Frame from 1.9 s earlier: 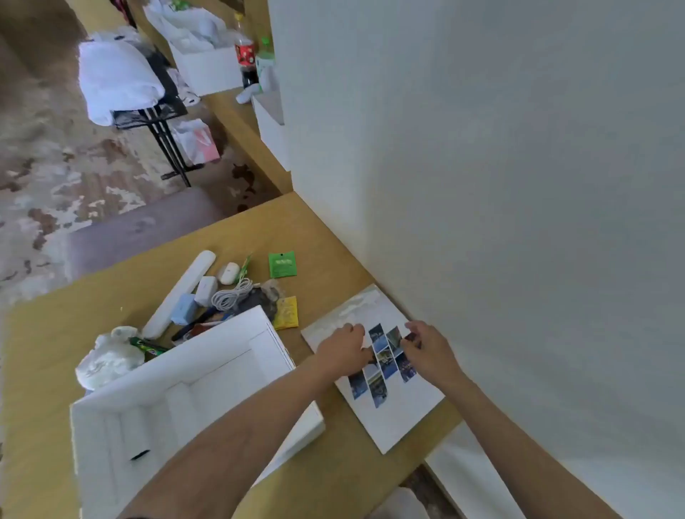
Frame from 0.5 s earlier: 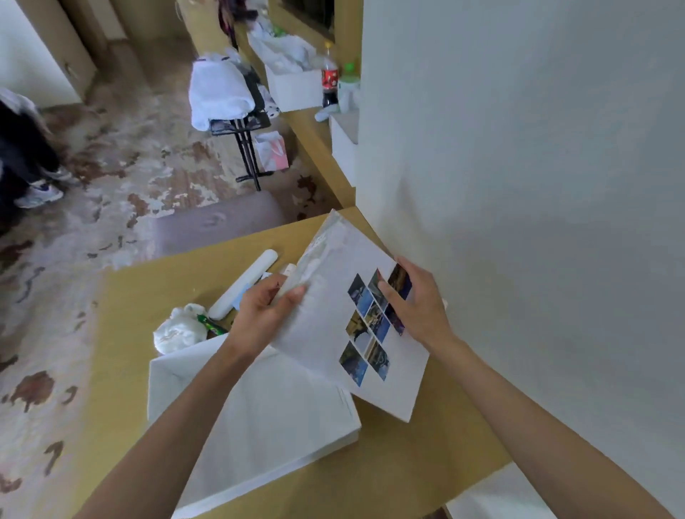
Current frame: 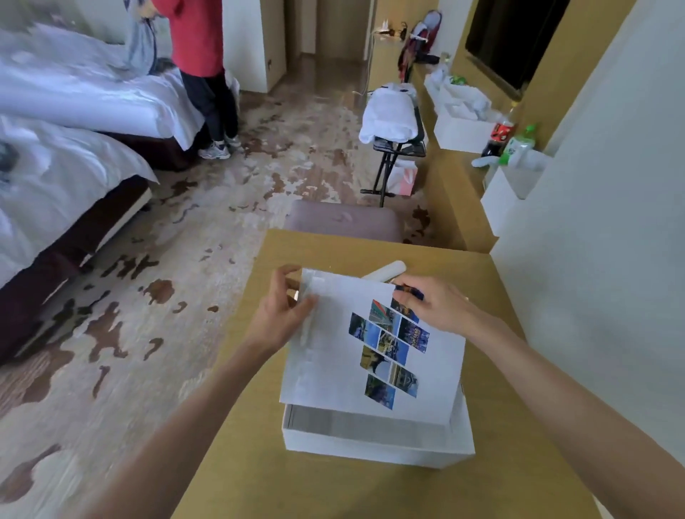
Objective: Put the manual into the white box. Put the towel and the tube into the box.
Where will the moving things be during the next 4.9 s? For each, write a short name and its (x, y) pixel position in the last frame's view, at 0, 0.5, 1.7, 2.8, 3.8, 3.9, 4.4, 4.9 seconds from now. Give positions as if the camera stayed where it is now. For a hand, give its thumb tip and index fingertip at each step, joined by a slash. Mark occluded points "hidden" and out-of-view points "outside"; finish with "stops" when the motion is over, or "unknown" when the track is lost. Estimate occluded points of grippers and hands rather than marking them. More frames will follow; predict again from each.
white manual with photos: (375, 348) (387, 370) (369, 391) (370, 438) stops
large open white box: (377, 433) (377, 433) (377, 433) (375, 385) (372, 432) stops
small white towel: (317, 294) (317, 294) (317, 294) (317, 294) (317, 294) (317, 294) (309, 292) (343, 278)
left hand: (317, 293)/(303, 270) (328, 309)/(342, 290) (335, 425)/(349, 353) (318, 310)/(321, 302) (315, 331)/(314, 351) (307, 322)/(313, 339) (277, 305)/(283, 310) (303, 281)/(303, 274)
right hand: (395, 293)/(393, 295) (399, 311)/(398, 312) (385, 417)/(381, 362) (380, 307)/(386, 318) (356, 328)/(366, 342) (348, 319)/(359, 329) (317, 299)/(314, 285) (348, 277)/(350, 278)

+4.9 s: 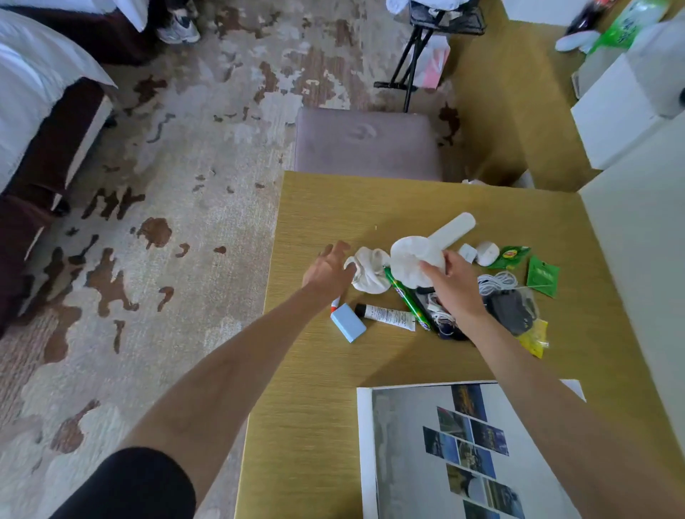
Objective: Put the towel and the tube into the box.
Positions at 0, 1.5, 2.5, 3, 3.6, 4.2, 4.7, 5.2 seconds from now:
small white towel: (412, 262) (504, 391) (443, 426) (447, 443) (439, 442) (402, 426) (397, 434) (407, 428)
left hand: (352, 262)/(348, 248) (476, 390)/(481, 384) (428, 406)/(438, 396) (440, 434)/(431, 416) (443, 471)/(445, 446) (381, 428)/(391, 394) (381, 413)/(388, 387) (368, 356)/(380, 348)
right hand: (421, 262)/(425, 263) (519, 379)/(502, 380) (446, 421)/(453, 370) (468, 474)/(449, 411) (450, 431)/(433, 414) (413, 427)/(426, 406) (414, 445)/(391, 411) (458, 353)/(444, 349)

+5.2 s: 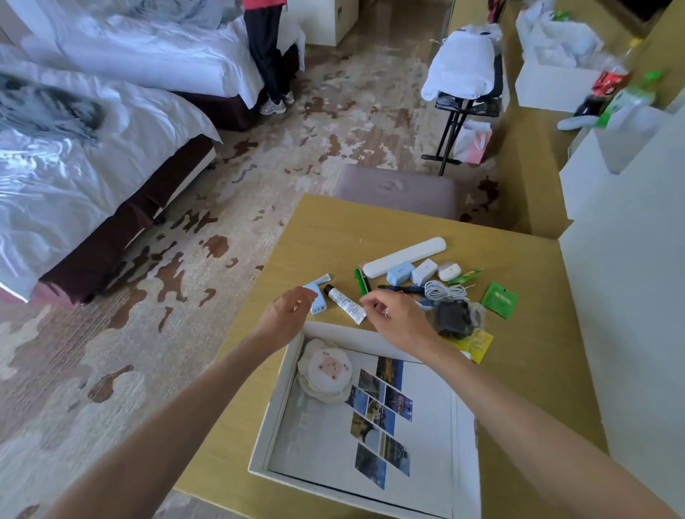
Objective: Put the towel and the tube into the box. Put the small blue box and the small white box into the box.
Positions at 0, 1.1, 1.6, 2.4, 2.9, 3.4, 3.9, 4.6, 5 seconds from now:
white tube with black cap: (346, 304) (342, 285) (374, 282) (388, 406) (364, 415) (370, 414) stops
small red and blue tube: (320, 280) (318, 284) (319, 247) (358, 428) (349, 426) stops
small light blue box: (316, 299) (316, 299) (316, 299) (316, 299) (316, 299) (316, 299) (316, 303) (300, 273) (323, 296)
small light blue box: (399, 274) (399, 274) (399, 274) (399, 274) (399, 274) (399, 274) (398, 273) (391, 267) (386, 295)
left hand: (304, 299)/(316, 298) (321, 285)/(318, 279) (324, 252)/(321, 247) (364, 423)/(363, 414) (331, 380)/(331, 378) (303, 305)/(319, 292) (307, 297)/(326, 289) (306, 274)/(299, 273) (331, 300)/(317, 295)
right hand: (366, 304)/(360, 303) (342, 296)/(349, 291) (368, 293)/(368, 287) (395, 424)/(394, 412) (373, 412)/(367, 398) (395, 314)/(397, 308) (392, 285)/(400, 271) (377, 268)/(389, 257) (374, 303)/(386, 288)

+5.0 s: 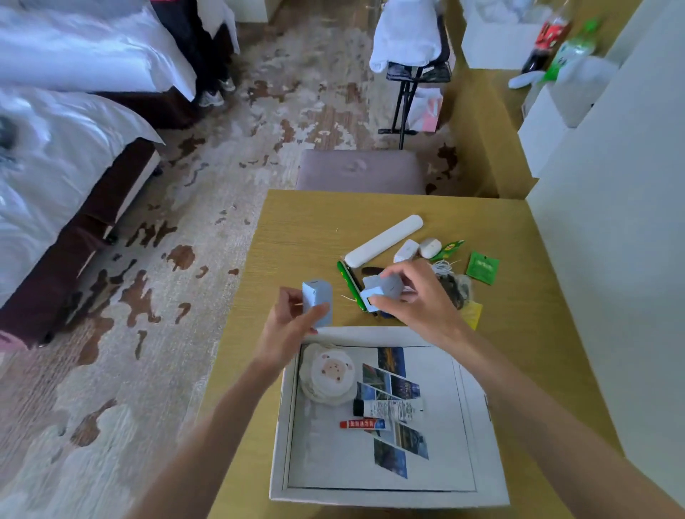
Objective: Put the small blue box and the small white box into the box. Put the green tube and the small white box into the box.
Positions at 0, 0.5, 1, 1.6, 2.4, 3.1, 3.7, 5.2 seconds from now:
small light blue box: (317, 302) (363, 446) (351, 454) (325, 468) (309, 472) stops
small light blue box: (381, 289) (407, 431) (384, 448) (368, 464) (352, 474) stops
small white box: (406, 251) (406, 251) (406, 251) (406, 251) (406, 251) (406, 251) (403, 254) (408, 471)
green tube: (352, 286) (352, 286) (352, 286) (352, 286) (352, 286) (352, 286) (354, 297) (380, 423)
left hand: (325, 305)/(309, 301) (367, 475)/(365, 427) (343, 464)/(356, 436) (329, 459)/(339, 447) (358, 395)/(365, 388) (371, 280)/(380, 279) (339, 283)/(360, 278) (372, 430)/(372, 416)
right hand: (372, 301)/(382, 282) (396, 458)/(405, 426) (367, 473)/(383, 438) (358, 460)/(368, 448) (385, 420)/(373, 413) (426, 279)/(419, 274) (400, 261)/(406, 248) (394, 472)/(414, 452)

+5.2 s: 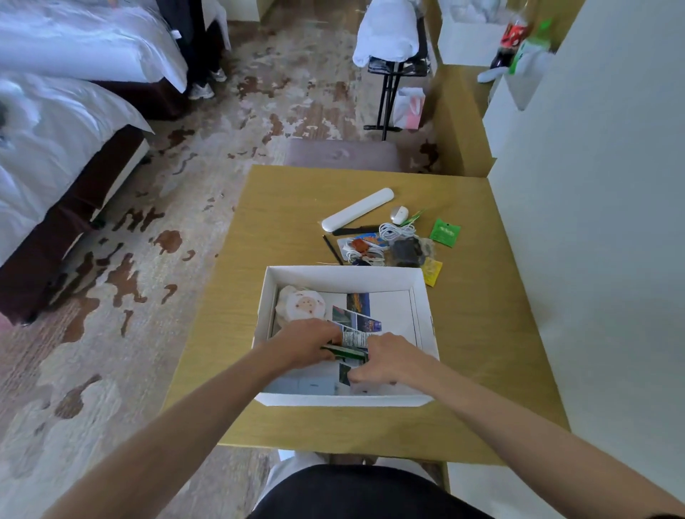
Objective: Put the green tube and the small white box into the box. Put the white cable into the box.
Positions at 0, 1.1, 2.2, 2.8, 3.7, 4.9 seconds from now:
green tube: (345, 352) (339, 358) (326, 359) stops
coiled white cable: (397, 231) (397, 231) (397, 231) (399, 224) (430, 223) (307, 274)
coiled white cable: (363, 255) (363, 255) (363, 255) (374, 259) (366, 223) (292, 270)
left hand: (335, 352)/(336, 342) (332, 376)/(338, 375) (357, 246)/(366, 240) (373, 244)/(377, 239) (373, 208)/(365, 213) (322, 282)/(314, 281)
right hand: (351, 378)/(370, 367) (351, 380)/(357, 380) (395, 240)/(391, 216) (399, 227)/(401, 220) (425, 227)/(427, 221) (321, 282)/(320, 281)

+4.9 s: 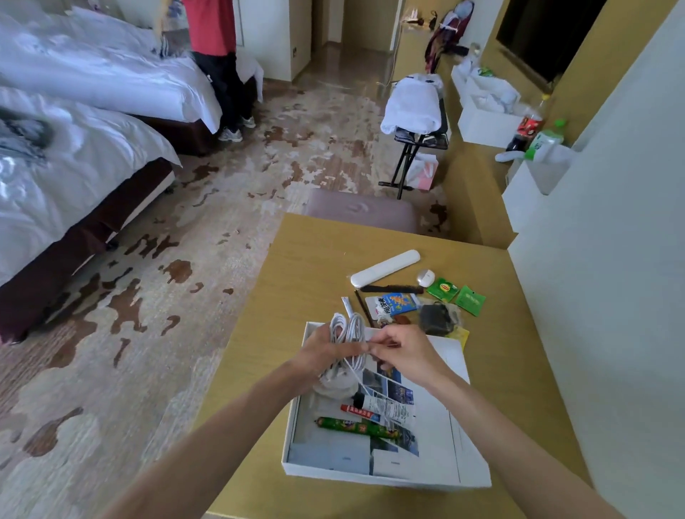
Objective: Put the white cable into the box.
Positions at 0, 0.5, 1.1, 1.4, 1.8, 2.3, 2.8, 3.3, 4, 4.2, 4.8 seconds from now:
coiled white cable: (354, 337) (344, 322) (377, 339) (393, 347) (388, 361) (368, 365) (384, 360) (405, 370) (392, 363) (387, 362) (395, 361)
coiled white cable: (337, 331) (333, 309) (368, 331) (386, 330) (370, 336) (344, 326) (368, 336) (396, 370) (386, 375) stops
left hand: (373, 349)/(357, 344) (353, 334)/(343, 326) (380, 352)/(371, 338) (401, 347)/(389, 340) (385, 345)/(367, 344) (357, 337)/(342, 334) (373, 342)/(363, 346) (406, 375)/(409, 376) (379, 369)/(374, 366) (372, 379)/(366, 372) (380, 345)/(371, 348)
right hand: (367, 347)/(365, 346) (376, 335)/(372, 338) (409, 347)/(402, 351) (401, 360)/(401, 362) (398, 367)/(397, 373) (377, 360)/(377, 371) (399, 355)/(399, 347) (407, 383)/(409, 365) (401, 379)/(406, 367) (399, 381)/(403, 366) (423, 345)/(420, 340)

